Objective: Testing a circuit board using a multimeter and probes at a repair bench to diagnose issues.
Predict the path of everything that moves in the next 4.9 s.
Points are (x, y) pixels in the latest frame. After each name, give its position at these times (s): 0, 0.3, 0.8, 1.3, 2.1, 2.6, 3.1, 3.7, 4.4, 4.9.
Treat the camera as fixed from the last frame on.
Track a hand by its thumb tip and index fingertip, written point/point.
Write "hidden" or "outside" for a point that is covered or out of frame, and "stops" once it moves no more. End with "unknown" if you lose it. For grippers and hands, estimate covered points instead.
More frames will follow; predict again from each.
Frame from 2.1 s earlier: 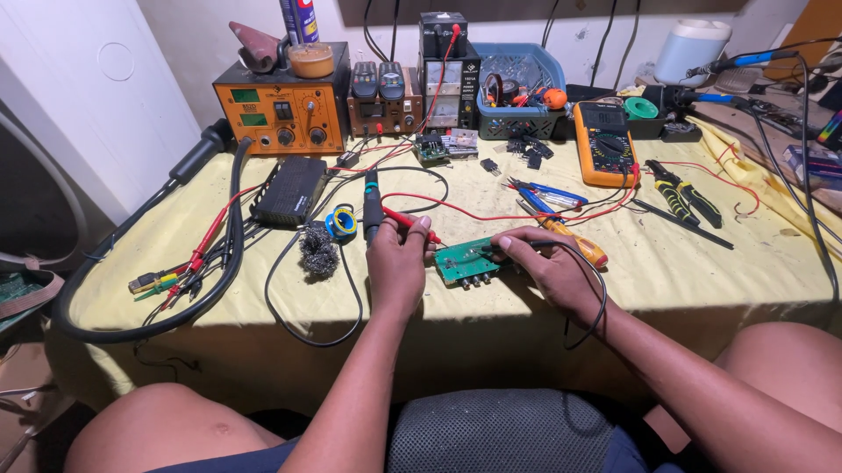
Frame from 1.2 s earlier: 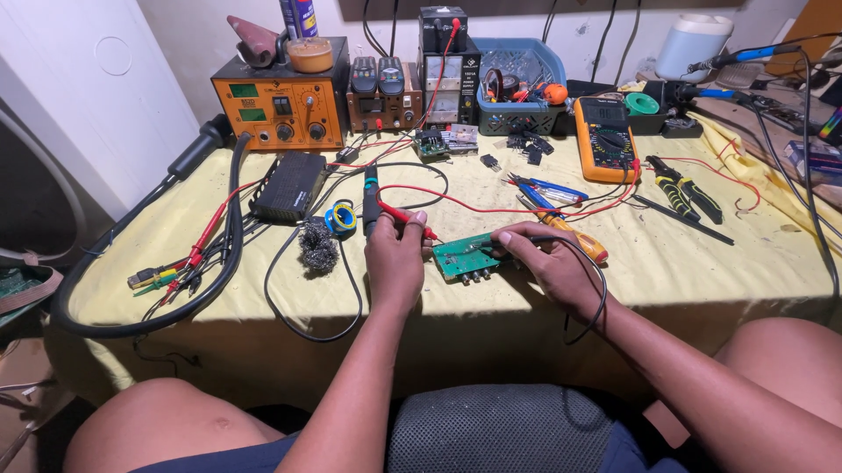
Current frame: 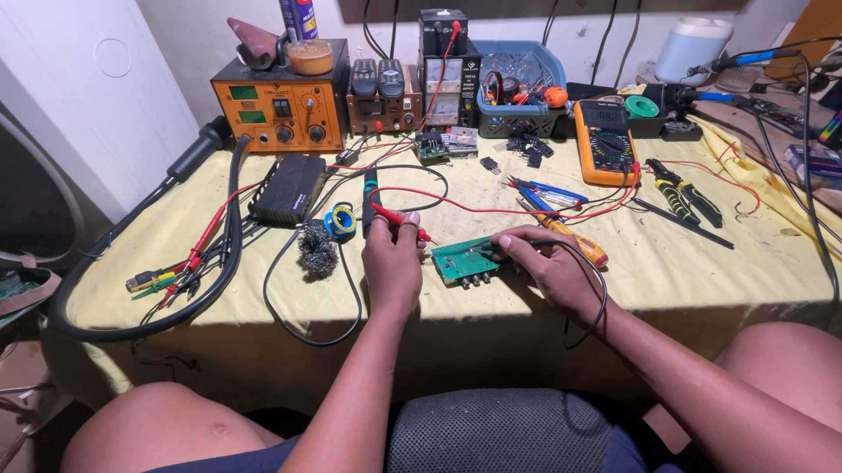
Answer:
red multimeter probe: (401, 221) (402, 221) (401, 224) (398, 222) (398, 223) (395, 222) (395, 222) (395, 223) (418, 219) (424, 221)
left hand: (409, 216)/(415, 223) (411, 219)/(417, 224) (412, 221)/(418, 226) (407, 220)/(412, 225) (406, 221)/(411, 225) (402, 221)/(407, 224) (403, 221)/(406, 225) (402, 221)/(407, 225) (434, 215)/(436, 216) (438, 221)/(439, 223)

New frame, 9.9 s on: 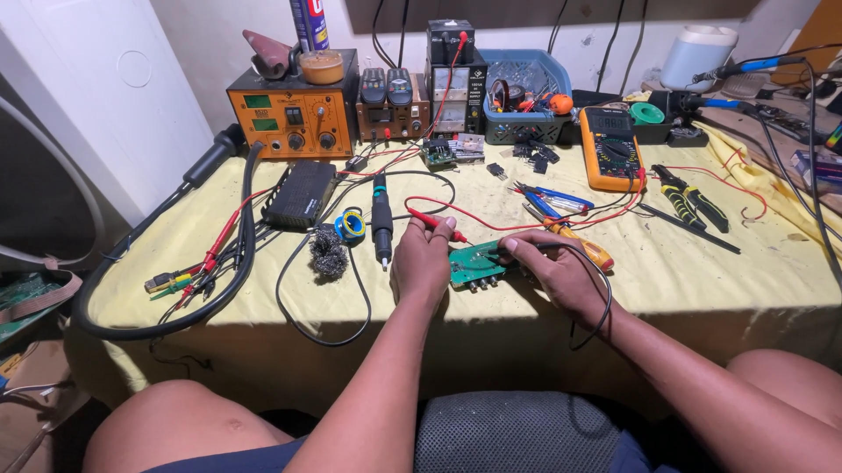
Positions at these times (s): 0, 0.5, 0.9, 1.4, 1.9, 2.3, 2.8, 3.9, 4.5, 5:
red multimeter probe: (437, 225) (437, 225) (437, 225) (437, 225) (412, 218) (414, 225) (416, 228) stops
black multimeter probe: (524, 250) (523, 248) (524, 248) (523, 250) (560, 235) (562, 237) (567, 242) stops
left hand: (449, 223)/(452, 232) (449, 222)/(450, 231) (449, 223)/(451, 230) (449, 223)/(450, 229) (421, 214)/(425, 224) (425, 217)/(427, 229) (429, 218)/(431, 232) stops
right hand: (508, 239)/(496, 240) (506, 240)/(496, 241) (506, 239)/(495, 240) (503, 240)/(493, 241) (550, 219)/(532, 226) (552, 222)/(538, 229) (566, 216)/(543, 239) (570, 211)/(548, 246) (566, 216)/(551, 249) (560, 219)/(546, 250)

